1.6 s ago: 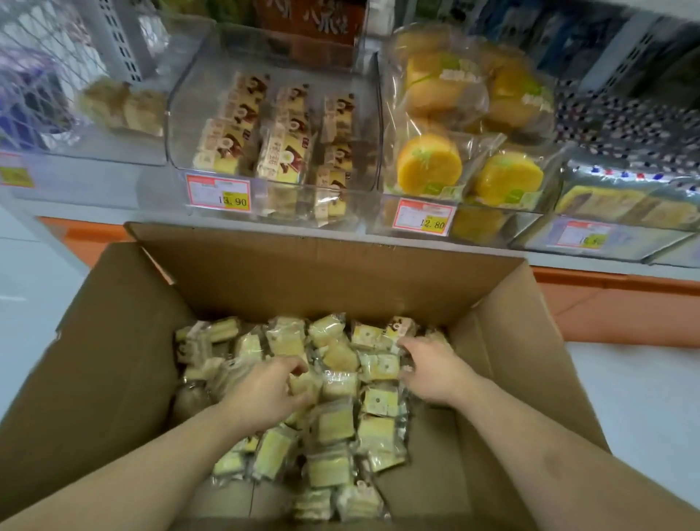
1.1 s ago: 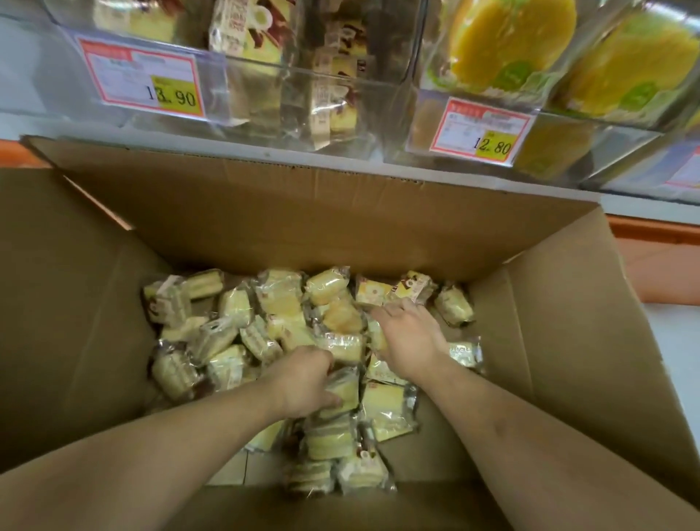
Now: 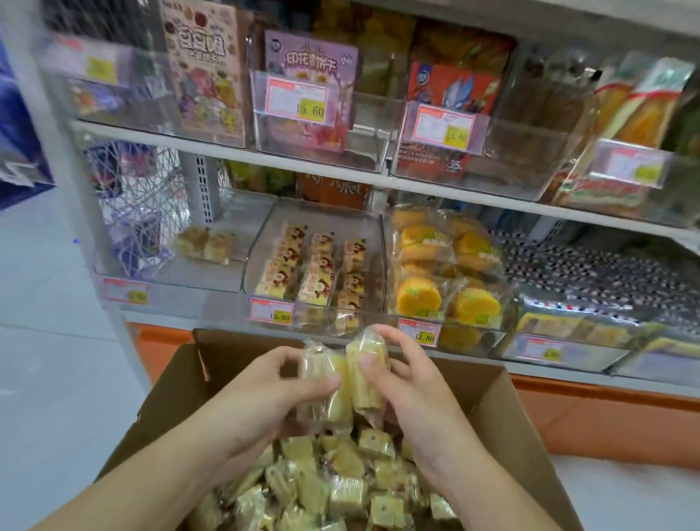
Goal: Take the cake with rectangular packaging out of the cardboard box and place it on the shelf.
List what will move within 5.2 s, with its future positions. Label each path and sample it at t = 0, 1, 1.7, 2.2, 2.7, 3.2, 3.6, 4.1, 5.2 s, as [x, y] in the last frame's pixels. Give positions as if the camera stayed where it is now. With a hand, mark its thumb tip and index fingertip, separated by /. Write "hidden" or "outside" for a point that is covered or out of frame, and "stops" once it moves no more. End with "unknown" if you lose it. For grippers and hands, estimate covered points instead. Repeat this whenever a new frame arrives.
wrapped cake with brown coconut label: [326, 385] [297, 316] [269, 318] [336, 278] [357, 269] stops
wrapped cake with yellow label: [367, 372] [369, 335] [348, 331] [413, 287] [434, 270] [438, 271] [437, 273] [435, 272] [186, 243]
left hand: [344, 388]/[327, 366] [305, 360]/[294, 282] [279, 356]/[271, 296] [330, 297]/[333, 245] [353, 268]/[366, 241] [364, 260]/[360, 239] [372, 280]/[366, 255] [365, 257]/[366, 242] [194, 263]/[186, 260]
right hand: [357, 358]/[369, 325] [346, 369]/[382, 301] [344, 362]/[356, 315] [398, 313]/[417, 273] [410, 299]/[436, 258] [414, 300]/[437, 258] [414, 302]/[437, 260] [413, 302]/[436, 257] [182, 284]/[200, 224]

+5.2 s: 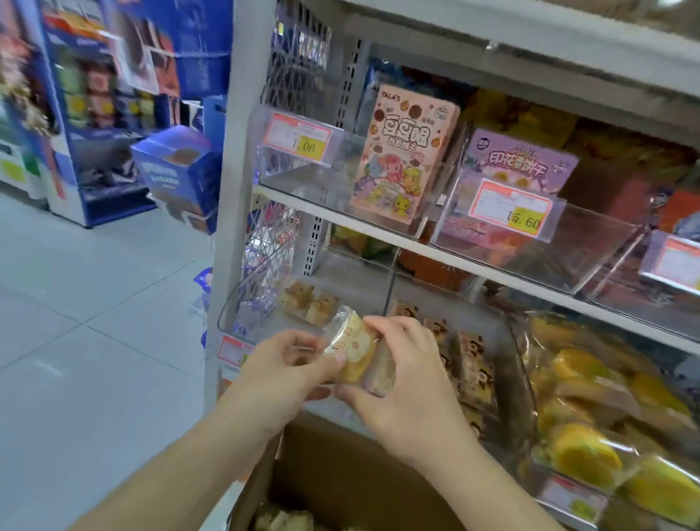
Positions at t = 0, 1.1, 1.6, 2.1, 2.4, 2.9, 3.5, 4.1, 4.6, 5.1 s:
wrapped cake with yellow label: [352, 344] [324, 334] [328, 301] [348, 321] [351, 327] [354, 322] [361, 330] stops
left hand: [345, 360]/[329, 349] [340, 372]/[329, 314] [343, 318]/[318, 291] [359, 340]/[340, 320] [348, 335]/[353, 313] [352, 333]/[357, 301] [386, 442]/[382, 406] outside outside [455, 521]/outside
right hand: [332, 387]/[361, 316] [338, 351]/[343, 326] [367, 328]/[368, 287] [370, 344]/[371, 324] [369, 345]/[370, 327] [370, 344]/[369, 331] [460, 513]/[452, 478] outside outside outside

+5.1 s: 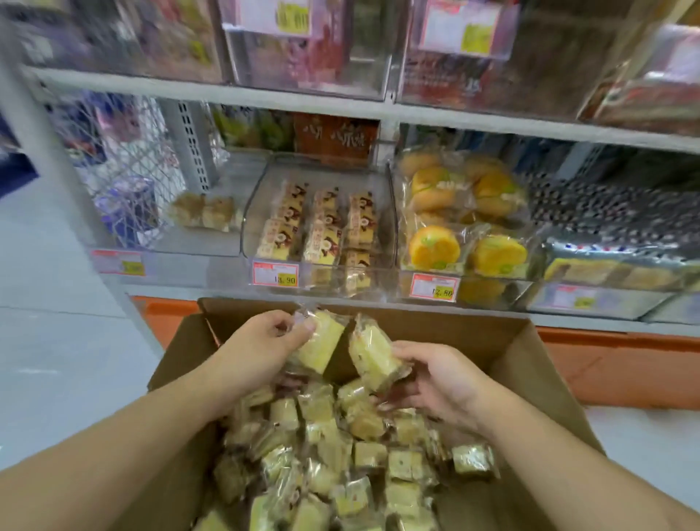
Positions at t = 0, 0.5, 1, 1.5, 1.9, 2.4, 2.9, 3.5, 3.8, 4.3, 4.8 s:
wrapped cake with brown coconut label: [318, 339] [334, 307] [308, 297] [326, 312] [348, 339] [365, 249] [370, 244] [365, 250] [367, 250] [363, 252] [363, 255]
wrapped cake with yellow label: [374, 353] [384, 325] [373, 307] [392, 304] [404, 298] [446, 260] [466, 258] [458, 263] [456, 264] [446, 270] [439, 273]
left hand: [317, 320]/[312, 336] [328, 297]/[329, 299] [325, 322]/[314, 265] [343, 354]/[329, 276] [345, 391]/[359, 272] [382, 277]/[363, 211] [378, 255]/[366, 217] [369, 250]/[369, 225] [369, 239]/[372, 231] [376, 228]/[370, 201] [379, 234]/[372, 207]
right hand: [393, 357]/[373, 362] [378, 331]/[365, 317] [377, 307]/[365, 292] [351, 320]/[375, 293] [371, 310]/[379, 292] [423, 246]/[431, 236] [449, 246]/[454, 235] [442, 249]/[449, 241] [442, 250]/[449, 238] [432, 259]/[440, 246] [422, 263]/[434, 249]

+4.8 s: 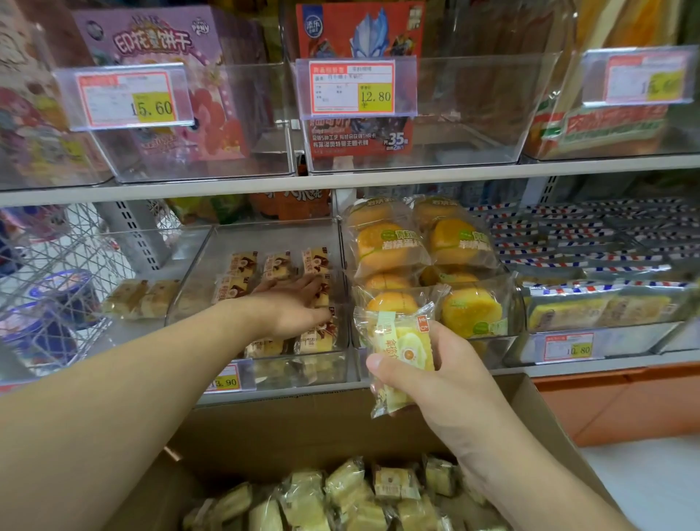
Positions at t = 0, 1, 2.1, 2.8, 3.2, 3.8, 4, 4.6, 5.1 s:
wrapped cake with yellow label: [400, 353] [156, 370] [130, 326] [94, 333] stops
wrapped cake with brown coconut label: hidden hidden hidden hidden hidden hidden outside [210, 478] [212, 460]
wrapped cake with yellow label: hidden hidden hidden hidden outside outside outside [289, 450] [290, 434]
left hand: [332, 308]/[324, 274] [51, 405]/[60, 375] outside outside [133, 465]/[139, 407] outside/[251, 527] outside [229, 449]/[211, 446] [180, 495]/[198, 440]
right hand: [369, 359]/[383, 335] [53, 449]/[72, 306] [63, 357]/[83, 308] [25, 346]/[39, 301] [207, 480]/[213, 433] outside/[328, 516] outside/[329, 527] [288, 462]/[297, 431] [276, 495]/[301, 406]

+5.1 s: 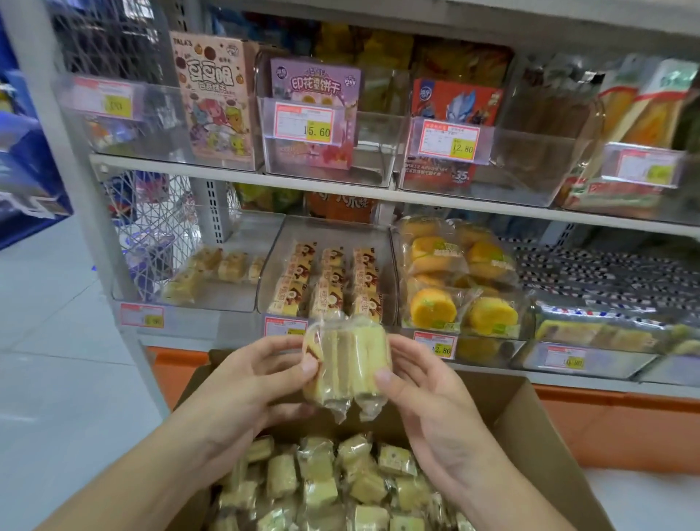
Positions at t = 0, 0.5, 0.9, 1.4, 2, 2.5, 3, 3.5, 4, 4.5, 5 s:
wrapped cake with brown coconut label: [326, 362] [308, 353] [302, 354] [238, 345] [108, 312] [125, 309] [147, 304] [254, 309] [330, 332] [334, 311] [299, 243]
wrapped cake with yellow label: [369, 362] [372, 355] [361, 349] [298, 345] [207, 269] [228, 283] [216, 287] stops
left hand: [312, 375]/[312, 352] [323, 358]/[305, 343] [313, 353]/[291, 337] [270, 357]/[254, 334] [132, 304]/[108, 304] [140, 300]/[116, 299] [142, 313]/[129, 294] [248, 309]/[254, 303] [321, 324]/[318, 314] [294, 287]/[289, 264] [269, 286]/[258, 249]
right hand: [374, 385]/[380, 344] [352, 368]/[385, 336] [343, 372]/[368, 330] [265, 387]/[303, 286] [172, 283]/[198, 245] [199, 299]/[214, 268] [201, 267]/[190, 243] [243, 340]/[247, 275] [325, 364]/[333, 294] [331, 340]/[335, 284] [297, 245]/[294, 227]

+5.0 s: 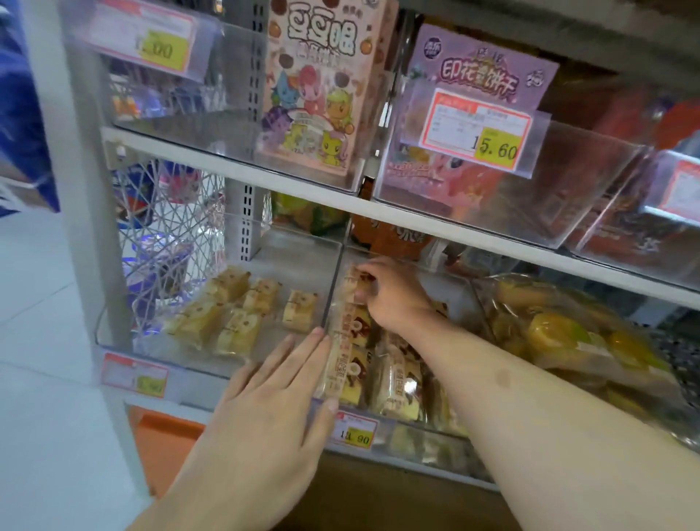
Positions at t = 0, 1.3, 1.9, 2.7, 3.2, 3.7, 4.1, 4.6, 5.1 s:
wrapped cake with yellow label: hidden outside outside outside outside outside [390, 517] [357, 506] [200, 410]
wrapped cake with yellow label: hidden outside outside outside outside outside outside outside [286, 436]
left hand: [350, 379]/[344, 318] outside outside outside outside/[421, 503] outside/[437, 505] outside/[424, 500] outside/[373, 479] [244, 469]/[223, 389]
right hand: [358, 289]/[355, 264] outside outside outside outside/[516, 530] outside/[560, 525] outside/[537, 506] outside/[503, 495] [263, 522]/[310, 368]

